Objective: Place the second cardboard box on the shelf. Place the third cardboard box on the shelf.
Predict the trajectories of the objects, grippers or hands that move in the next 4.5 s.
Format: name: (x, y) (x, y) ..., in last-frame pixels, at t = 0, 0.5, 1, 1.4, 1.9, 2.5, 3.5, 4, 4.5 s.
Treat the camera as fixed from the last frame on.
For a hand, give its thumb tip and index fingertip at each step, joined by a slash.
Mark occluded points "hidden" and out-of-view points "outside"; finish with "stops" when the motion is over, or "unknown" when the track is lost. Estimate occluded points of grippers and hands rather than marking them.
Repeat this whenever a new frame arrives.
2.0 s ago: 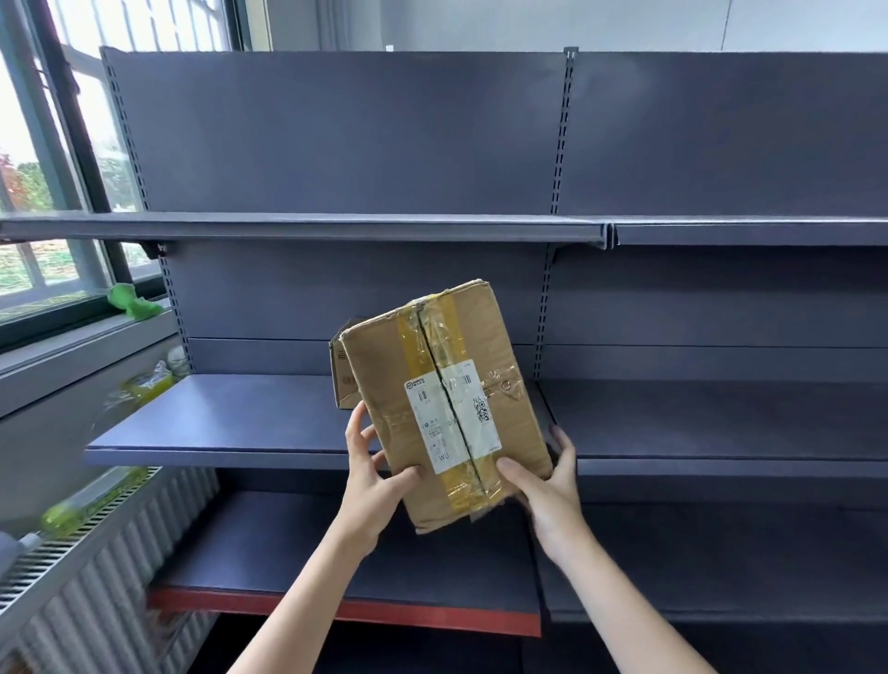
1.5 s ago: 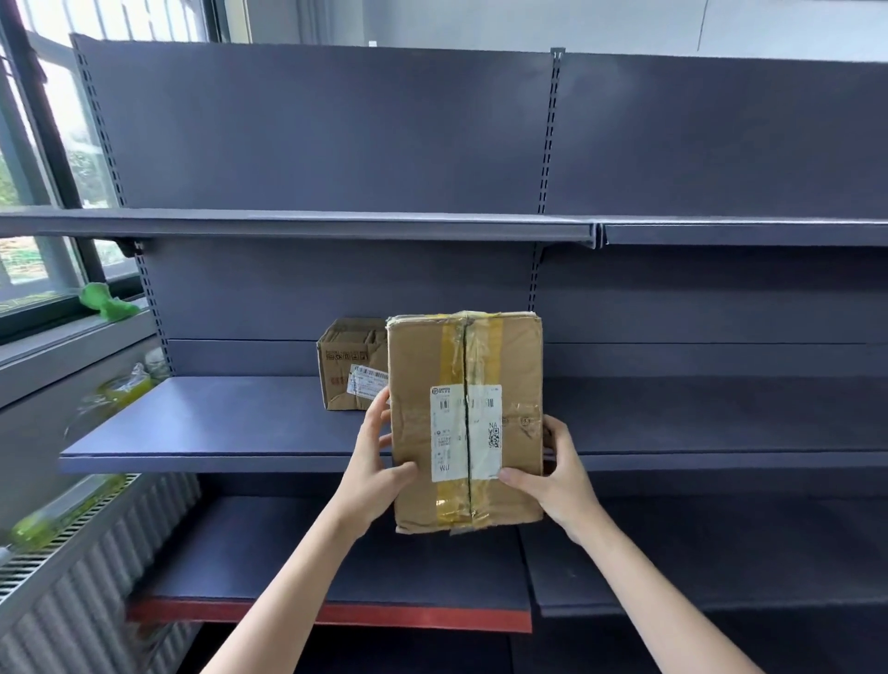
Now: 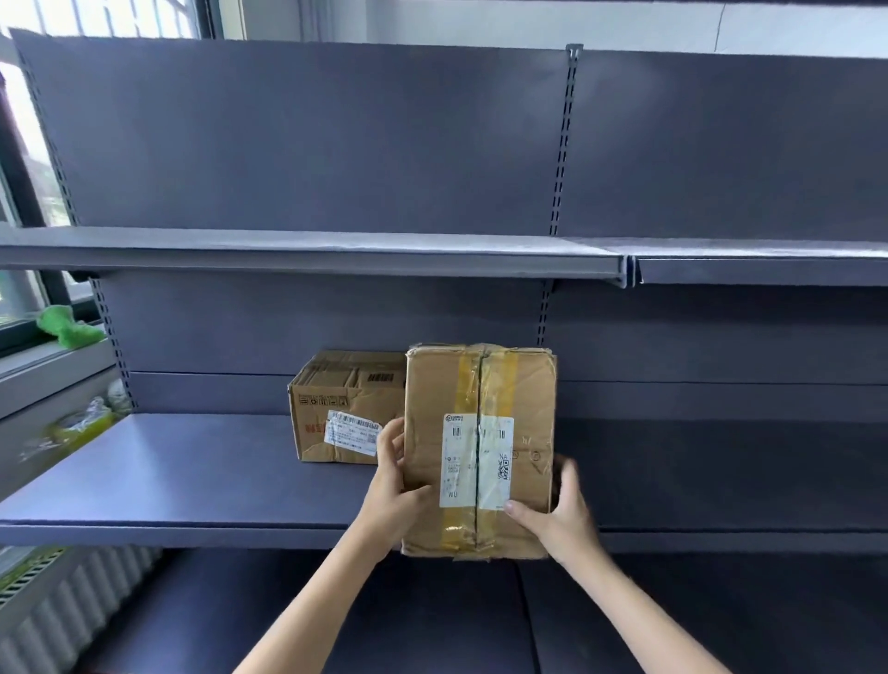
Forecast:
cardboard box with yellow tape: (479, 452) (471, 430) (466, 403) (464, 396) (466, 387) (465, 386) (463, 403) stops
left hand: (443, 491)/(419, 421) (436, 468)/(410, 418) (430, 443)/(415, 399) (430, 432)/(413, 398) (435, 418)/(413, 388) (439, 425)/(413, 396) (412, 638)/(413, 589) outside outside
right hand: (501, 505)/(550, 457) (485, 480)/(520, 445) (478, 446)/(507, 417) (478, 437)/(503, 409) (479, 424)/(500, 403) (479, 423)/(506, 394) (536, 603)/(550, 562) outside outside

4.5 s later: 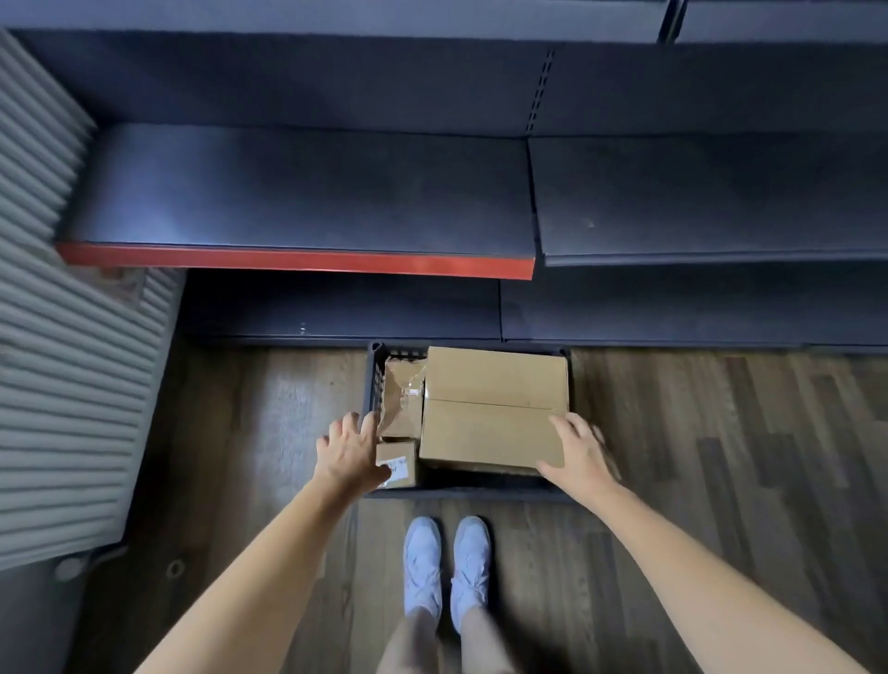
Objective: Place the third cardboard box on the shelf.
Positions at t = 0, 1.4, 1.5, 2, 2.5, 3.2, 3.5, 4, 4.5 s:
small narrow box with shipping label: (397, 464) (400, 458) (397, 457) (361, 386) (408, 79) hidden hidden hidden hidden
left hand: (388, 467)/(372, 415) (402, 478)/(391, 427) (396, 478)/(384, 426) (337, 433)/(312, 369) (338, 197)/(278, 37) unknown
right hand: (535, 460)/(550, 415) (457, 483)/(459, 452) (458, 480)/(460, 449) (443, 395)/(445, 354) (519, 176)/(563, 49) unknown

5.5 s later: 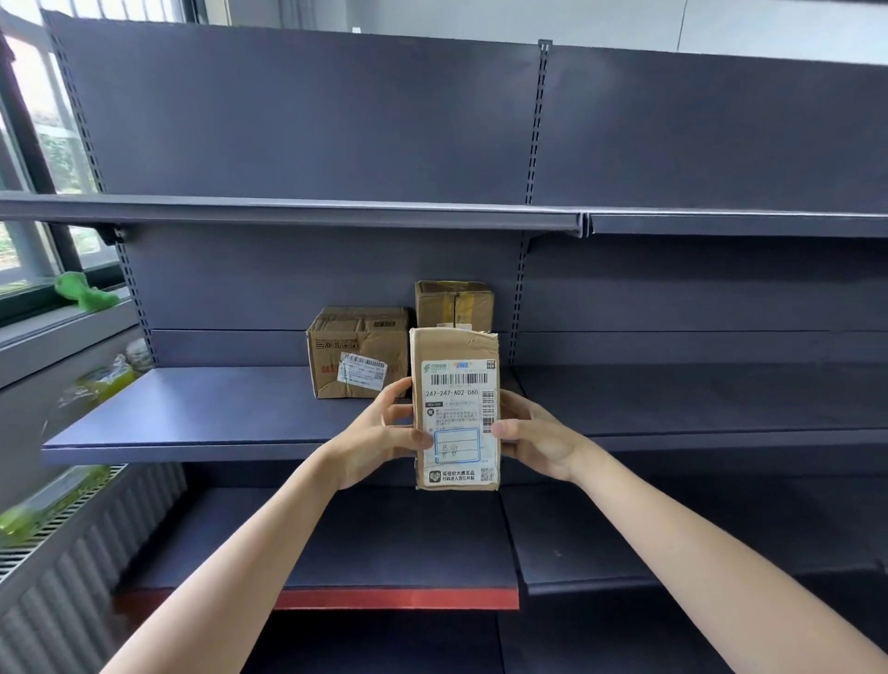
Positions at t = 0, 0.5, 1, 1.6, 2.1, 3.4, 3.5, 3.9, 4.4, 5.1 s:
small narrow box with shipping label: (457, 410) (411, 417) (433, 409) (520, 390) (551, 409) (550, 370) (554, 367) (558, 358) (534, 351) (526, 344)
left hand: (431, 445)/(427, 381) (391, 437)/(390, 416) (413, 429)/(414, 407) (503, 406)/(495, 392) (531, 426)/(520, 410) (537, 387)/(533, 365) (540, 387)/(532, 363) (547, 374)/(535, 355) (520, 372)/(515, 351) (514, 363)/(514, 347)
right hand: (483, 439)/(464, 400) (433, 428)/(427, 422) (454, 425)/(447, 413) (544, 402)/(526, 395) (572, 424)/(550, 415) (560, 387)/(558, 368) (568, 384)/(564, 364) (572, 378)/(564, 355) (547, 369)/(538, 346) (536, 362)/(532, 345)

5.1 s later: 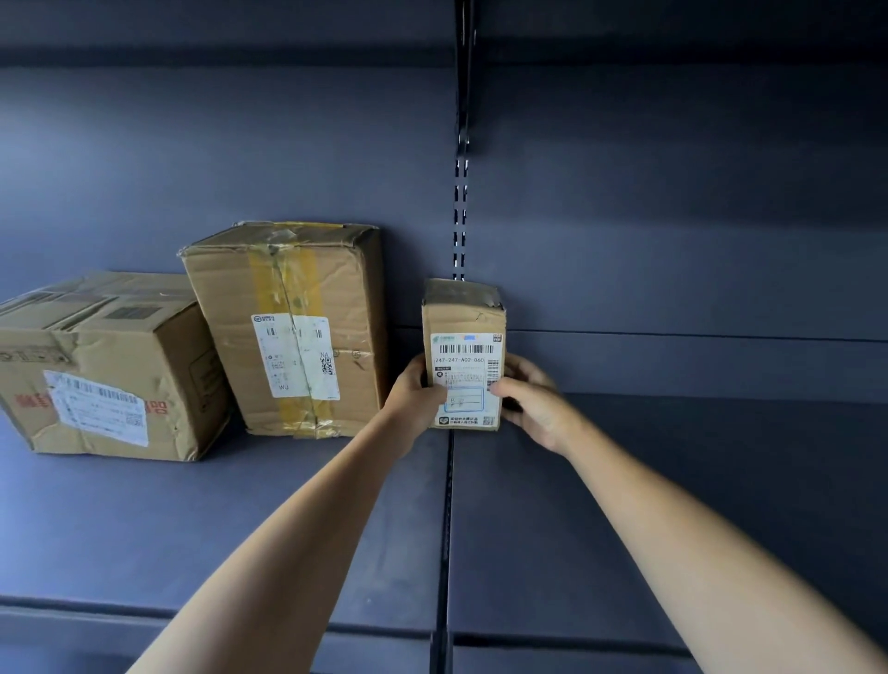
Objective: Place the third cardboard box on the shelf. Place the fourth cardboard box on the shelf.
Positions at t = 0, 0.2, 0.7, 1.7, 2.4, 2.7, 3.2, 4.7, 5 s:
left hand: (437, 396)/(445, 359) (435, 392)/(444, 362) (431, 391)/(436, 361) (402, 513)/(384, 445) outside outside outside outside outside
right hand: (489, 392)/(487, 356) (483, 396)/(485, 359) (473, 393)/(480, 357) (475, 501)/(517, 429) outside outside outside outside outside

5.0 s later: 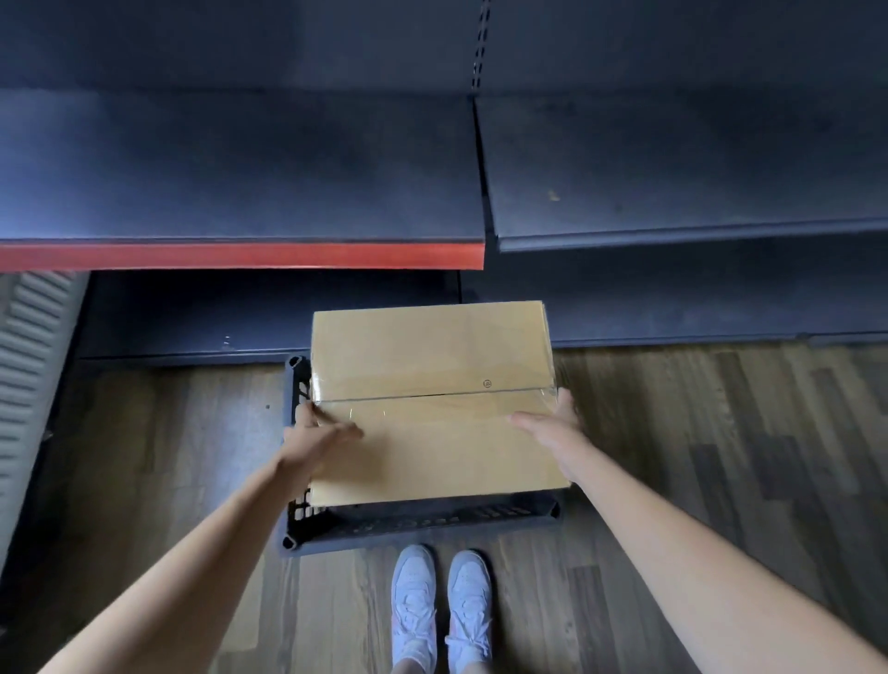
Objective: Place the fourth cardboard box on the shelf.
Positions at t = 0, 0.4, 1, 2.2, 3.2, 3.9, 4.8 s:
large PICO cardboard box: (436, 403) (374, 337) hidden hidden hidden hidden hidden
left hand: (365, 435)/(336, 422) (194, 409)/(167, 354) unknown
right hand: (506, 412)/(560, 384) (509, 359)/(585, 317) unknown

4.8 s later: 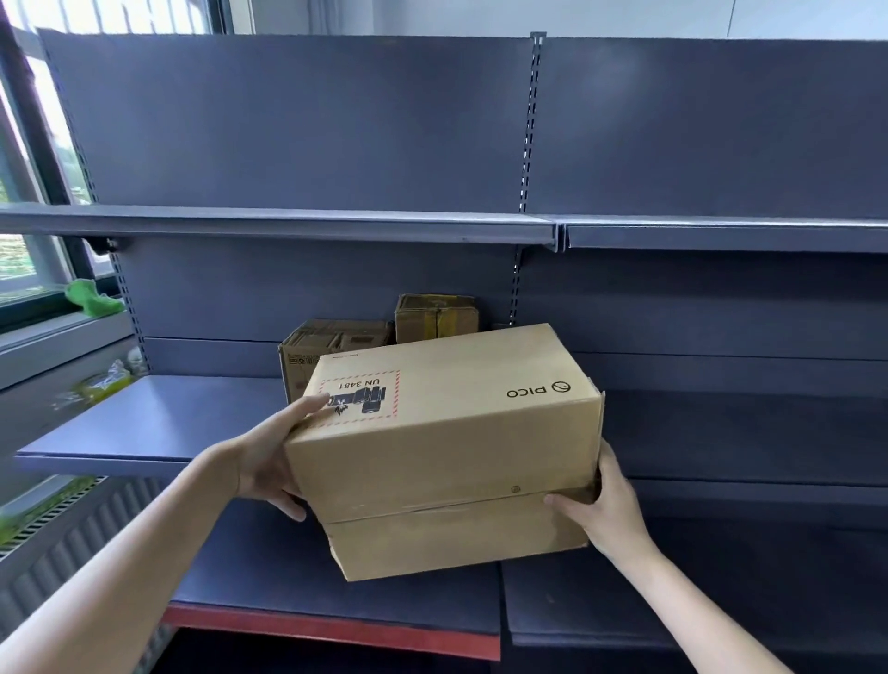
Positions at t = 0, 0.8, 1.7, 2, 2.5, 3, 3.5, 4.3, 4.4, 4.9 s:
large PICO cardboard box: (451, 447) (442, 434) (473, 485) (479, 486) (500, 447) (470, 426) (452, 432) (495, 429) (497, 432) (498, 453)
left hand: (324, 399)/(335, 449) (326, 457)/(333, 437) (343, 577)/(335, 463) (356, 575)/(341, 457) (373, 500)/(358, 411) (326, 500)/(302, 371) (378, 485)/(343, 410) (400, 467)/(378, 389) (401, 465)/(379, 379) (398, 398)/(435, 321)
right hand: (542, 499)/(574, 430) (555, 442)/(562, 406) (577, 575)/(593, 479) (584, 586)/(599, 490) (650, 478)/(645, 450) (625, 456)/(621, 429) (561, 459)/(557, 382) (594, 494)/(601, 411) (592, 512)/(613, 414) (559, 537)/(593, 489)

